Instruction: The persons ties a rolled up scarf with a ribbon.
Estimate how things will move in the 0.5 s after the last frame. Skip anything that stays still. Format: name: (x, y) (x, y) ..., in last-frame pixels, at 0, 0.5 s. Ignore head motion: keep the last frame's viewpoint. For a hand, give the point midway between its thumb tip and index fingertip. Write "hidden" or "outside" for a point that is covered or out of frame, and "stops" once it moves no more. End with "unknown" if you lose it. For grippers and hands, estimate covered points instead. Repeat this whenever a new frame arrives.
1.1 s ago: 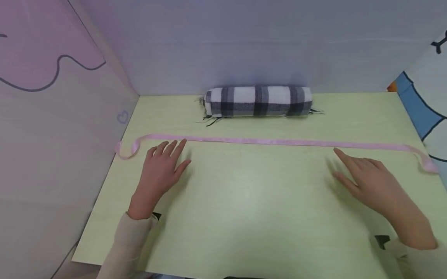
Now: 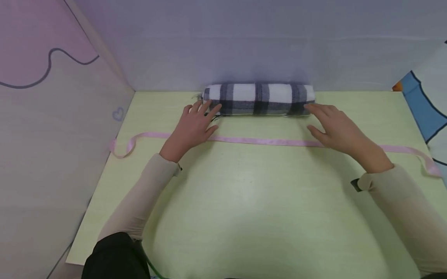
left hand: (217, 116) (234, 100)
right hand: (306, 118) (290, 101)

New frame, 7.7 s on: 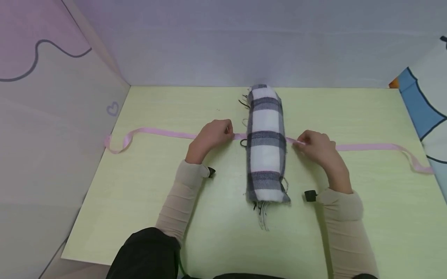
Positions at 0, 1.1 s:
pink satin ribbon: (240, 136) (288, 135)
left hand: (231, 134) (249, 134)
right hand: (295, 143) (289, 133)

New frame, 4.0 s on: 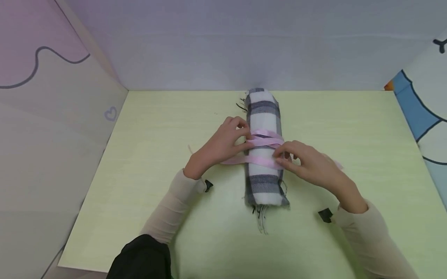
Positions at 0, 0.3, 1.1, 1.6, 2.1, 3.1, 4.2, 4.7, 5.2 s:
left hand: (250, 145) (238, 147) (205, 132) (186, 132) (167, 134) (139, 140) (190, 150) (224, 141) (240, 141)
right hand: (275, 160) (284, 172) (329, 146) (354, 133) (371, 131) (398, 138) (356, 145) (315, 142) (289, 144)

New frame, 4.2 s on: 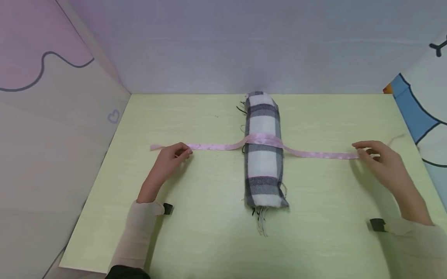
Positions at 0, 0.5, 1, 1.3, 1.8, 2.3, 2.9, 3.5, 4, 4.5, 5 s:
left hand: (191, 152) (224, 143) (239, 143) (239, 148) (230, 146) (226, 143) (225, 143) (224, 149) (234, 157) (232, 151) (223, 140)
right hand: (355, 148) (314, 144) (288, 146) (288, 149) (295, 149) (300, 147) (295, 146) (302, 139) (299, 156) (295, 156) (304, 146)

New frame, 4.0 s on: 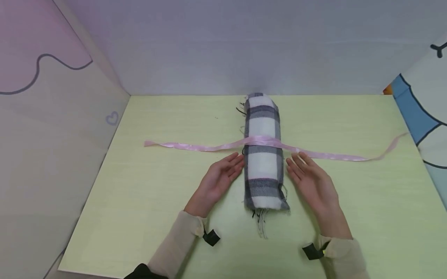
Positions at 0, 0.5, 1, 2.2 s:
left hand: (233, 158) (232, 152) (223, 141) (214, 125)
right hand: (299, 157) (295, 157) (303, 147) (315, 136)

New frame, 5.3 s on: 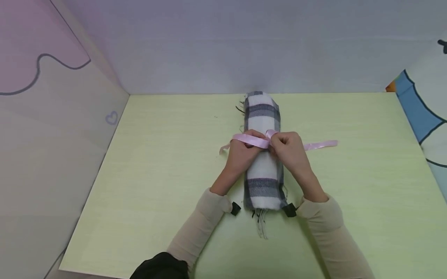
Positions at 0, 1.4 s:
right hand: (273, 146) (264, 141)

